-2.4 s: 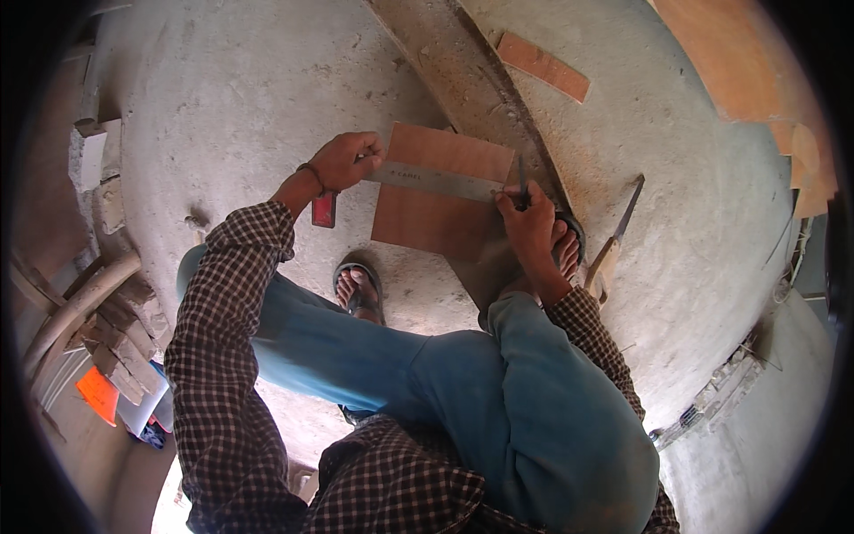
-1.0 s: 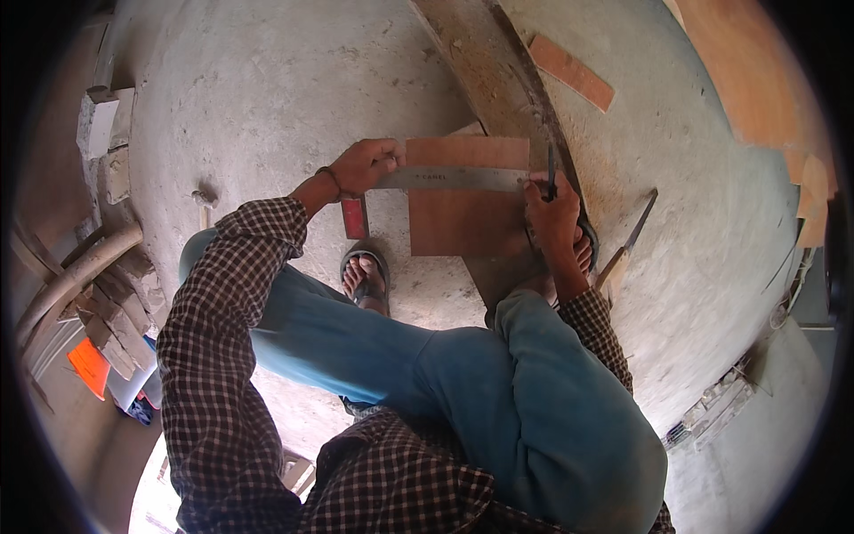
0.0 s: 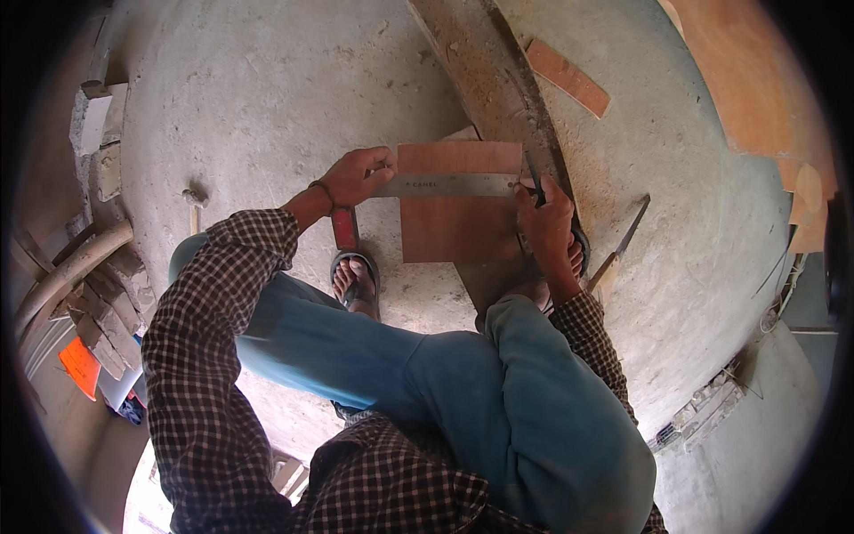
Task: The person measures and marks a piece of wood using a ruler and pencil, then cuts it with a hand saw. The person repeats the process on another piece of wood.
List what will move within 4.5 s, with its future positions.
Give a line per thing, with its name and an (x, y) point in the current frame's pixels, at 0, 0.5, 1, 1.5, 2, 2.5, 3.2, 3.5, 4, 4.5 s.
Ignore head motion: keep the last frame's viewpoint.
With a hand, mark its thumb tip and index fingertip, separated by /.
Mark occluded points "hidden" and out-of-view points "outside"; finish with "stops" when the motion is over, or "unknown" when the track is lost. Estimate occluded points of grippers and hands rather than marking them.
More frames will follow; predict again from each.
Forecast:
steel try square with red handle: (430, 186) (427, 185) (427, 185) (436, 190) (429, 193) (430, 169) (431, 163) stops
black pencil: (535, 178) (535, 178) (536, 178) (543, 180) (542, 184) (538, 163) (533, 162) stops
left hand: (390, 174)/(389, 173) (391, 174)/(383, 173) (392, 173)/(387, 174) (388, 184)/(377, 185) (389, 210)/(380, 175) (394, 189)/(381, 150) (394, 180)/(387, 151) (394, 179)/(387, 151) (392, 177)/(389, 144) (393, 174)/(390, 142)
right hand: (521, 190)/(530, 187) (518, 187)/(525, 180) (518, 187)/(526, 181) (523, 193)/(534, 188) (520, 192)/(528, 183) (517, 174)/(527, 164) stops

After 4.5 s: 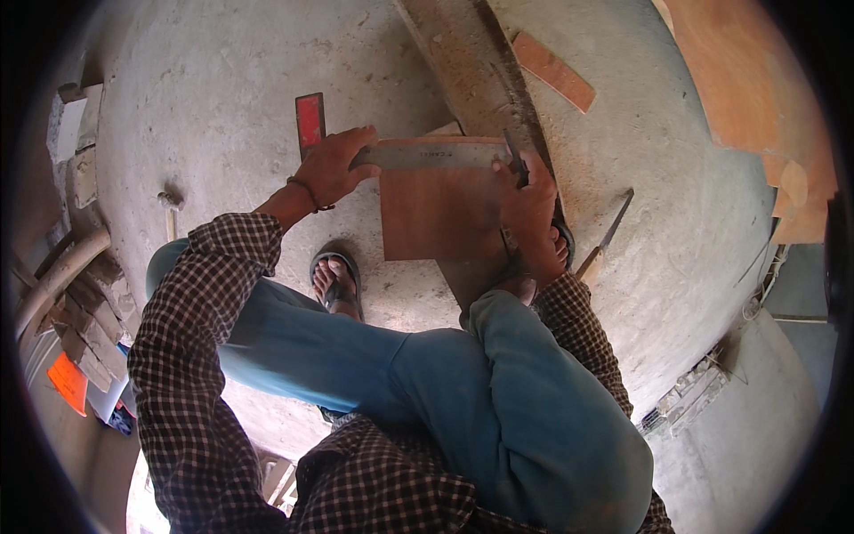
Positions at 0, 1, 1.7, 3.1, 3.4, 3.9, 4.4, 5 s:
square plywood piece: (443, 199) (443, 199) (443, 199) (443, 199) (443, 199) (452, 192) (490, 114) (495, 113)
steel try square with red handle: (414, 155) (414, 155) (414, 153) (417, 152) (417, 146) (339, 94) (347, 58) (357, 62)
black pencil: (514, 156) (518, 152) (517, 151) (518, 152) (529, 154) (521, 173) (577, 147) (605, 170)
left hand: (375, 171)/(371, 138) (375, 169)/(372, 139) (375, 167)/(370, 141) (377, 167)/(373, 136) (378, 161)/(373, 135) (351, 96)/(342, 92) (355, 76)/(345, 102) (377, 114)/(379, 97)
right hand: (498, 166)/(515, 157) (500, 163)/(513, 152) (500, 165)/(513, 153) (500, 165)/(514, 152) (508, 164)/(525, 150) (505, 182)/(512, 188) (558, 148)/(554, 153) (577, 165)/(569, 151)

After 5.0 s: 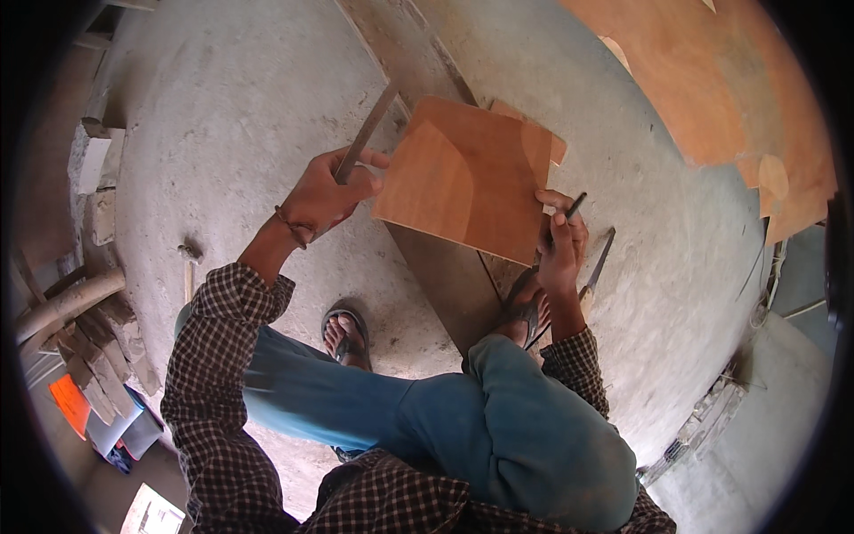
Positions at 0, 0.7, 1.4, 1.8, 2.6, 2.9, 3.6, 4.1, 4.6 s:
square plywood piece: (467, 176) (463, 180) (473, 180) (485, 227) (442, 225) (434, 234) stops
steel try square with red handle: (360, 140) (409, 146) (393, 150) (359, 140) (392, 200) (392, 213) (403, 226) (401, 210) (402, 211)
black pencil: (570, 211) (546, 203) (547, 225) (579, 257) (518, 219) (507, 216) (514, 211) (495, 193) (497, 195)
left hand: (377, 184)/(379, 170) (386, 210)/(382, 197) (373, 182)/(373, 192) (369, 167)/(371, 196) (384, 241)/(377, 238) (382, 251)/(372, 248) (377, 232)/(364, 228) (374, 218)/(362, 217) (380, 219)/(364, 217)
right hand: (545, 211)/(538, 200) (518, 219)/(526, 198) (517, 234)/(526, 234) (554, 228)/(554, 232) (501, 231)/(505, 213) (490, 231)/(495, 211) (494, 216)/(500, 206) (479, 203)/(489, 186) (480, 206)/(489, 187)

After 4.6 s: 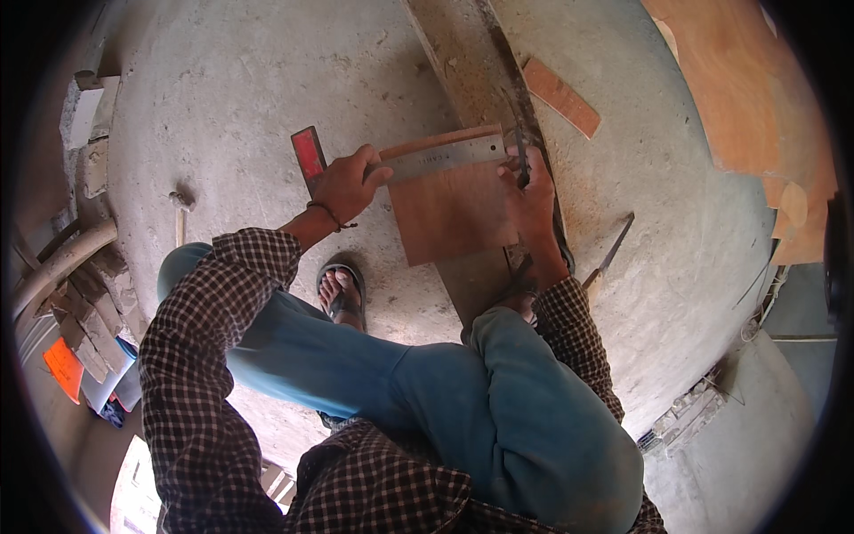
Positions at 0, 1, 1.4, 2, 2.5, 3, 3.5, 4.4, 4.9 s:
steel try square with red handle: (415, 164) (349, 113) (351, 114) (342, 98) (417, 167) (396, 170) (414, 178) (432, 178) (423, 189)
black pencil: (522, 159) (519, 188) (532, 167) (556, 170) (531, 163) (491, 219) (505, 255) stops
left hand: (389, 170)/(372, 167) (333, 126)/(321, 131) (338, 126)/(323, 130) (331, 115)/(325, 120) (384, 167)/(376, 163) (405, 190)/(401, 200) (429, 202)/(416, 217) (439, 203)/(415, 208) (428, 187)/(404, 129)
right hand: (502, 169)/(514, 149) (501, 188)/(516, 177) (527, 189)/(522, 180) (547, 187)/(535, 186) (516, 163)/(520, 162) (479, 234)/(482, 232) (463, 285)/(469, 255) (462, 277)/(470, 246) (462, 276)/(471, 246)

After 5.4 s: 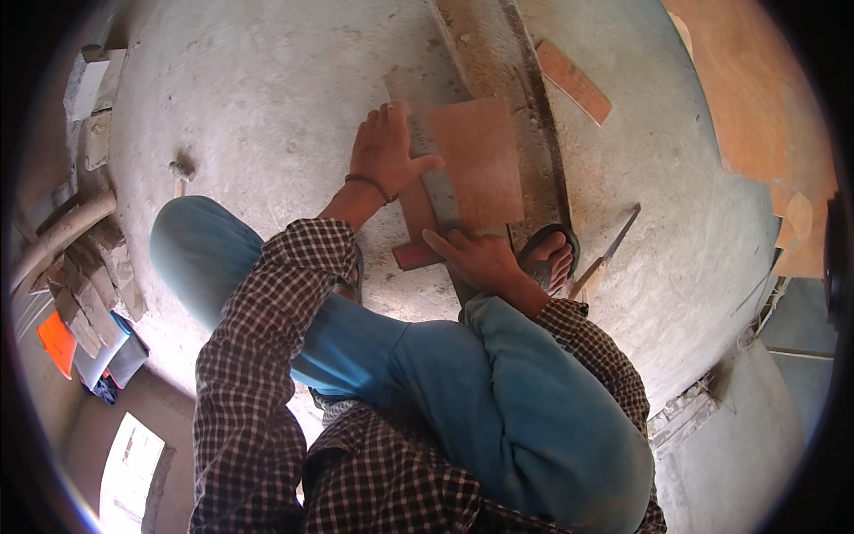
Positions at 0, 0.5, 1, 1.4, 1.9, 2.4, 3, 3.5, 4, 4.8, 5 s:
steel try square with red handle: (430, 163) (441, 156) (441, 155) (435, 156) (438, 154) stops
left hand: (433, 159)/(406, 107) (410, 164)/(397, 114) (411, 161)/(399, 107) (414, 156)/(406, 99) (419, 157)/(407, 100) (428, 168)/(407, 100) (426, 166)/(411, 98) (428, 162)/(400, 100) (428, 163)/(404, 103) (431, 148)/(410, 114) (432, 132)/(406, 115)
right hand: (453, 259)/(435, 235) (464, 261)/(450, 237) (462, 260)/(455, 236) stops

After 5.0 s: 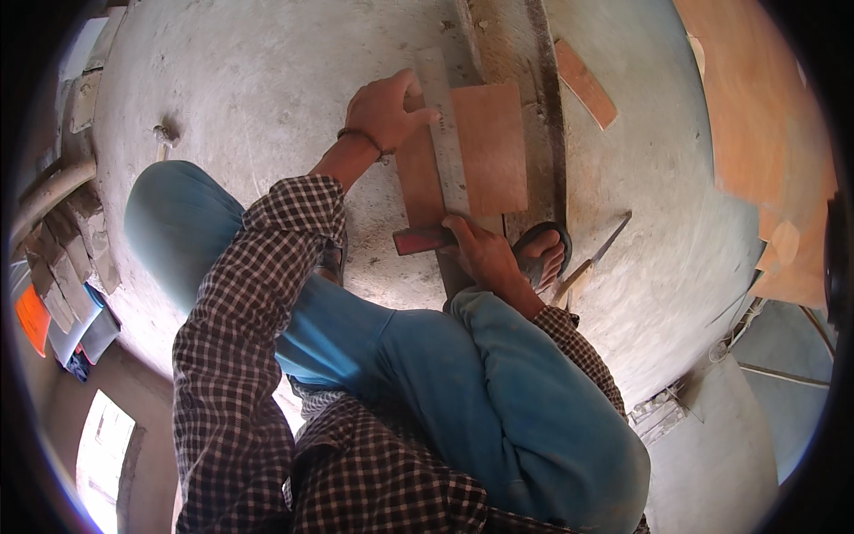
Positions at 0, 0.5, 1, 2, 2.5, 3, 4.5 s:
steel try square with red handle: (444, 135) (446, 134) (445, 134) (449, 138) (447, 137) (446, 135) (378, 122)
black pencil: hidden hidden hidden (484, 136) (495, 172) (506, 252) (580, 168)
left hand: (437, 115)/(410, 95) (436, 115)/(411, 101) (434, 117)/(407, 100) (437, 115)/(416, 92) (436, 115)/(415, 98) (436, 116)/(415, 101) (361, 68)/(365, 81)
right hand: (446, 250)/(450, 222) (445, 251)/(450, 221) (446, 248)/(452, 224) (475, 126)/(473, 111) (485, 161)/(479, 149) (494, 241)/(489, 230) (566, 176)/(566, 172)

